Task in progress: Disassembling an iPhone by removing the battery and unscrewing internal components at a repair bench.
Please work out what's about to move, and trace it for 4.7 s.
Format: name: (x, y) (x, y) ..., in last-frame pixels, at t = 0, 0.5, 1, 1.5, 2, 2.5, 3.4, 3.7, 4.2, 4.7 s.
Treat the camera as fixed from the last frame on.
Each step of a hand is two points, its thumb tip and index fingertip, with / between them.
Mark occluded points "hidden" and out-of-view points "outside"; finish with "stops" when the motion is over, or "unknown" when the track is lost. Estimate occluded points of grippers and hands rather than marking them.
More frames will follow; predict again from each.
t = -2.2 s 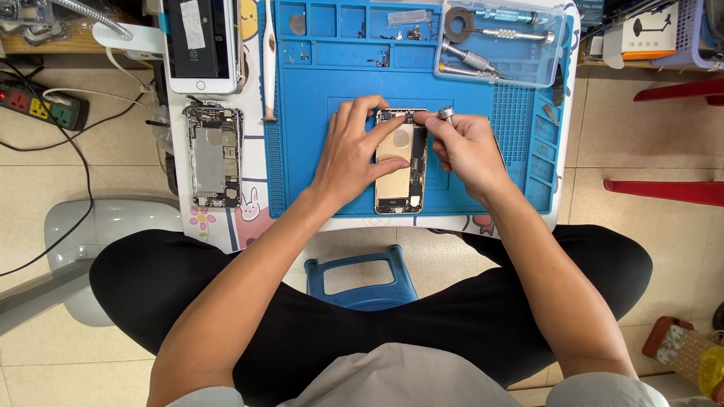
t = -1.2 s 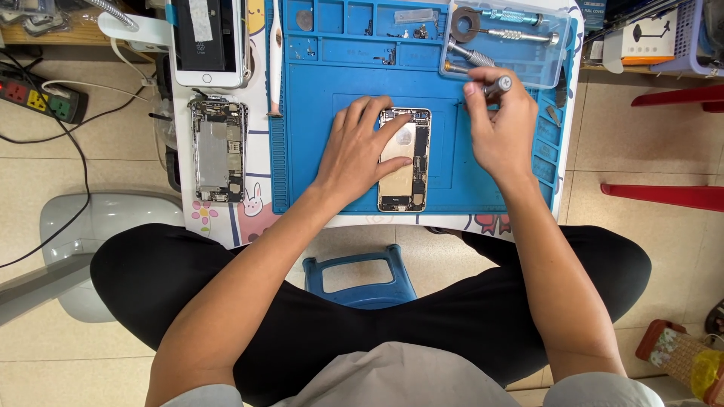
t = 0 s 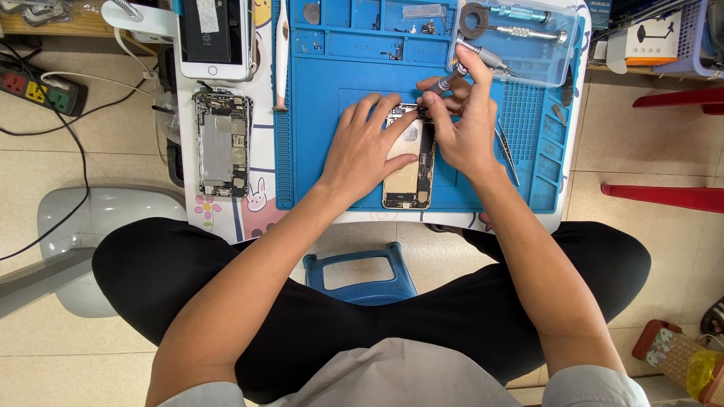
silver precision screwdriver: (448, 80) (447, 81) (440, 87) (439, 93) (435, 94) (436, 93) (432, 94) stops
right hand: (430, 94)/(458, 54) (429, 93)/(459, 53) (424, 100)/(446, 64) (438, 89)/(444, 75) (439, 87)/(437, 71) (438, 82)/(441, 69) (437, 89)/(433, 65) (425, 86)/(427, 74) (441, 83)/(434, 62) (443, 91)/(426, 69)

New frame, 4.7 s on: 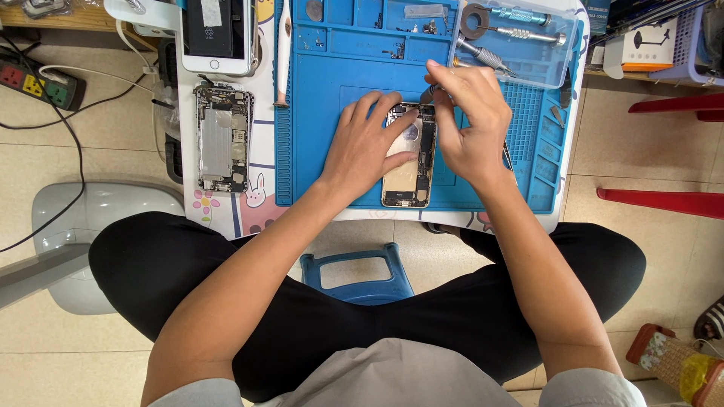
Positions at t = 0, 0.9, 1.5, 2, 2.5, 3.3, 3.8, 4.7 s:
right hand: (444, 87)/(429, 64) (444, 85)/(444, 56) (440, 83)/(443, 64) (437, 81)/(442, 75) (448, 85)/(445, 70) (449, 85)/(446, 69) (442, 87)/(446, 68) (434, 100)/(452, 60)

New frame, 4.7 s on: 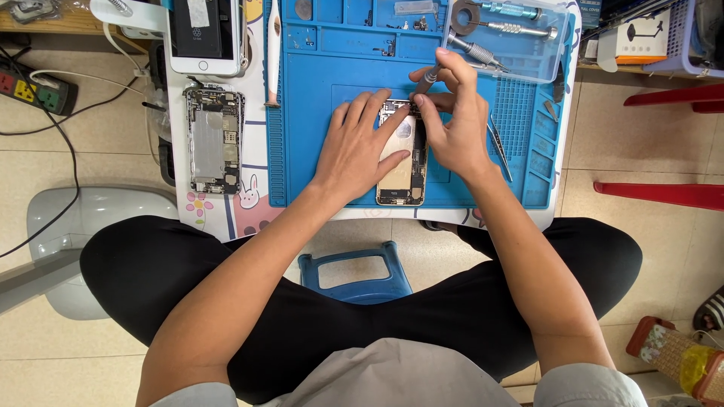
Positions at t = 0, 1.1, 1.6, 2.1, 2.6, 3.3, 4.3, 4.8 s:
silver precision screwdriver: (427, 81) (507, 46) (499, 48) stops
curved metal tweezers: (499, 148) (499, 148) (499, 148) (507, 113) (502, 116) (449, 109) stops
right hand: (424, 97)/(440, 56) (491, 36)/(498, 32) (514, 57)/(512, 58) (503, 123)/(504, 116) (480, 116)/(480, 106) (431, 105)/(425, 108) stops

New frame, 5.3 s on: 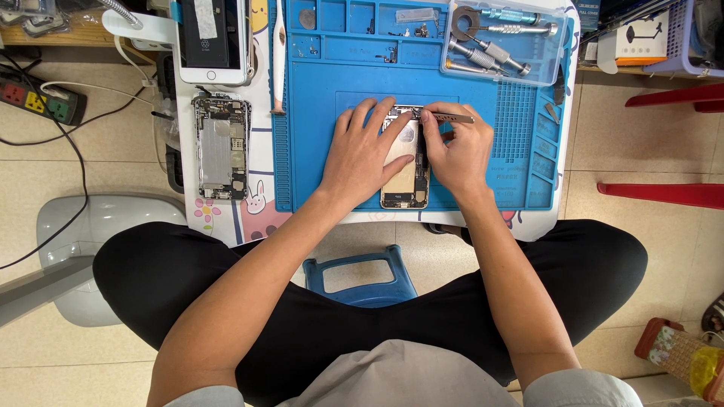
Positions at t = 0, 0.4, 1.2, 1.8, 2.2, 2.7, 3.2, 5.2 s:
right hand: (428, 109)/(425, 115) (428, 110)/(425, 115) (427, 110)/(426, 116) (426, 111)/(425, 114) (423, 112)/(422, 114) (423, 112)/(421, 114) (419, 115)/(418, 115) (436, 96)/(434, 92)

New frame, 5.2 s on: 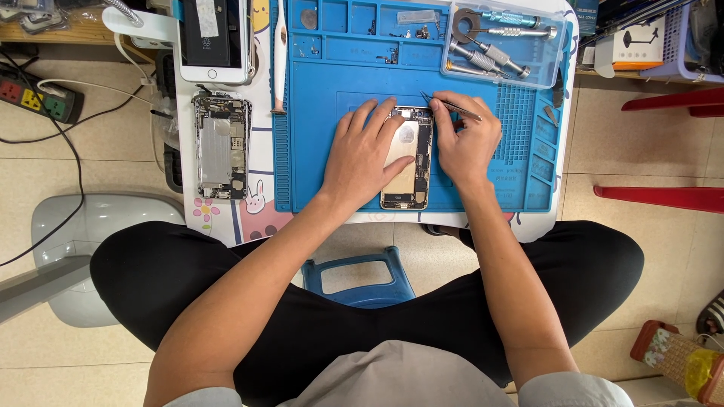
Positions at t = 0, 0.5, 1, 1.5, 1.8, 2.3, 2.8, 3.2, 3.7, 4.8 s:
curved metal tweezers: (454, 107) (453, 89) (449, 87) (522, 87) (534, 84) (523, 96) (547, 118) (479, 136) (448, 127) (442, 126)
right hand: (437, 98)/(435, 94) (435, 78)/(432, 76) (431, 78)/(429, 75) (516, 74)/(496, 75) (529, 70)/(508, 72) (509, 71)/(522, 67) (552, 85)/(546, 55) (463, 140)/(470, 116) (453, 134)/(452, 118) (434, 122)/(437, 120)

